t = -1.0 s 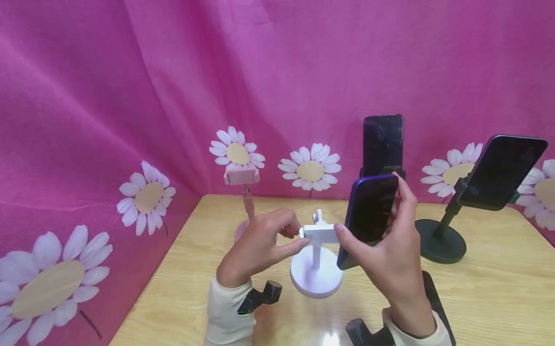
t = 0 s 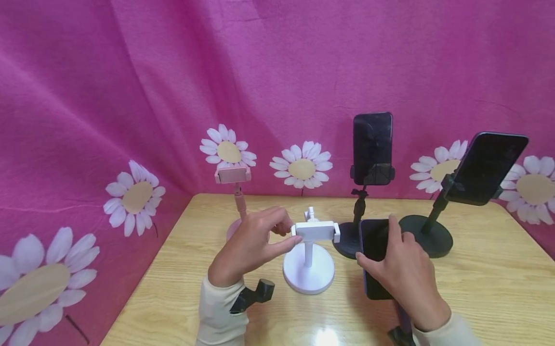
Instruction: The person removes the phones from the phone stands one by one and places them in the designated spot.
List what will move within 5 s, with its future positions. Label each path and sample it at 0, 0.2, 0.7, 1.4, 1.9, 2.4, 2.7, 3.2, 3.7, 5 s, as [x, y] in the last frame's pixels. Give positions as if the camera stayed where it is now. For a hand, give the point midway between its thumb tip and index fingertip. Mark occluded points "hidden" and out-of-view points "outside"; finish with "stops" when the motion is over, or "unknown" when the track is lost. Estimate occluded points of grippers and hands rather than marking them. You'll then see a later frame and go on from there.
blue-edged smartphone: [380, 259] [373, 275] [371, 293] [371, 296] [375, 294] [382, 298] stops
white phone stand: [309, 253] [308, 252] [308, 252] [309, 252] [308, 251] [309, 248] [306, 242] [299, 231] [293, 223] [290, 216]
left hand: [298, 234] [298, 234] [298, 233] [298, 234] [299, 233] [299, 228] [294, 222] [284, 208] [278, 201] [275, 193]
right hand: [373, 235] [363, 248] [362, 266] [362, 272] [364, 273] [364, 274] [364, 274] [364, 274] [365, 275] [371, 280]

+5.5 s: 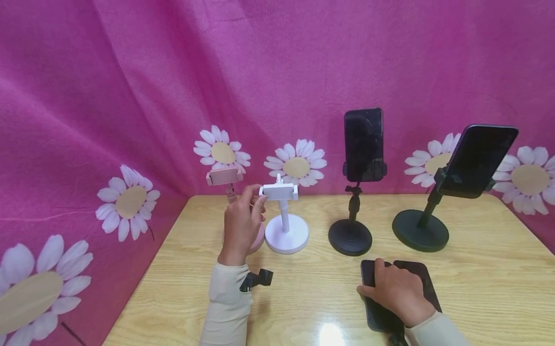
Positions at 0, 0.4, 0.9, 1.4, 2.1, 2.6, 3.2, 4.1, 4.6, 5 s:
left hand: [268, 192] [268, 191] [273, 187] [331, 192] [345, 169] [350, 165] stops
right hand: [368, 276] [369, 276] [369, 268] [372, 218] [376, 168] [373, 165] [372, 169] stops

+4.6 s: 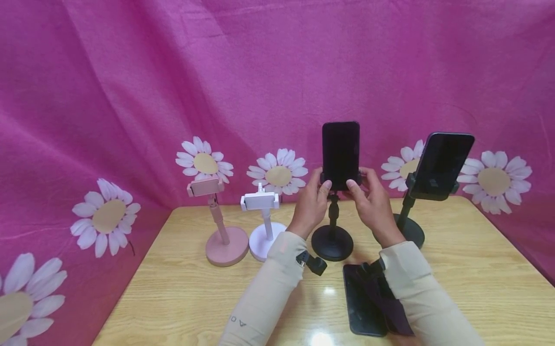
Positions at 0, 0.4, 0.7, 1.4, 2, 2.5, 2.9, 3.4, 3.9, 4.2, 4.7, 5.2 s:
black smartphone: [341, 156] [340, 155] [338, 155] [325, 184] [306, 211] [295, 219] [288, 219] [288, 218] [285, 219] [284, 220] [286, 220] [290, 223]
black ball-joint phone stand: [334, 210] [330, 209] [329, 215] [318, 252] [306, 278] [297, 284] [291, 286] [289, 284] [290, 284] stops
left hand: [331, 174] [328, 175] [326, 177] [317, 210] [303, 235] [292, 243] [285, 239] [282, 237] [282, 239] [283, 242] [285, 246] [281, 246]
right hand: [349, 176] [348, 176] [346, 177] [338, 208] [323, 234] [314, 240] [306, 241] [305, 239] [304, 217] [291, 210] [281, 203] [285, 206]

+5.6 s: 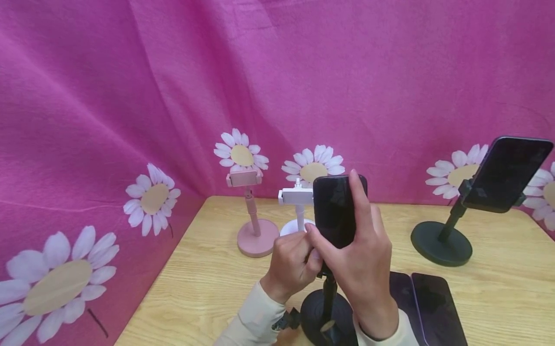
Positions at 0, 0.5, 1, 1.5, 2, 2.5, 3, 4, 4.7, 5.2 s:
black smartphone: [339, 220] [340, 222] [343, 222] [342, 223] [341, 225] [341, 228] [336, 231] [353, 235] [372, 230] [372, 238]
black ball-joint phone stand: [330, 286] [330, 287] [330, 288] [329, 288] [329, 288] [329, 288] [330, 290] [329, 285] [312, 272] [289, 266]
left hand: [319, 245] [313, 246] [313, 246] [312, 245] [312, 244] [314, 244] [314, 244] [316, 242] [294, 233] [273, 228]
right hand: [331, 204] [333, 205] [335, 204] [336, 205] [334, 207] [332, 207] [328, 210] [342, 218] [363, 209] [369, 210]

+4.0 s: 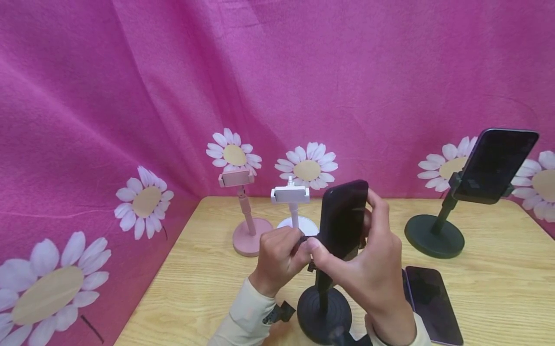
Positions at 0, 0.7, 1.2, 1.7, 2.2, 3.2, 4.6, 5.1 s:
black smartphone: [342, 232] [361, 226] [362, 234] [354, 257] [357, 280] [357, 298] [363, 299] [363, 299]
black ball-joint phone stand: [323, 282] [306, 269] [283, 264] [255, 261] [233, 255] [217, 257] stops
left hand: [309, 240] [287, 232] [266, 227] [233, 226] [209, 222] [194, 221] [188, 209] [228, 215]
right hand: [333, 215] [354, 206] [360, 206] [346, 230] [347, 255] [349, 275] [351, 265] [372, 234]

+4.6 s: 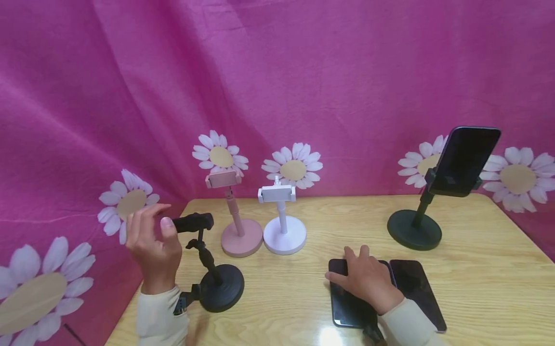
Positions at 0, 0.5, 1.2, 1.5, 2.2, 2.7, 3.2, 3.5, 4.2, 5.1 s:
light-blue-edged smartphone: [464, 161] [464, 161] [464, 161] [464, 161] [464, 161] [461, 162] [433, 164] [401, 166] [356, 172] [350, 175]
dark green phone stand: [425, 201] [425, 201] [425, 201] [425, 201] [426, 204] [426, 205] [403, 205] [379, 206] [345, 210] [338, 214]
left hand: [175, 210] [216, 214] [336, 198] [379, 173] [435, 171] [436, 171] [410, 172] [381, 174] [344, 182] [339, 187]
right hand: [337, 261] [356, 229] [433, 192] [469, 179] [464, 172] [462, 176] [435, 176] [403, 179] [362, 186] [358, 192]

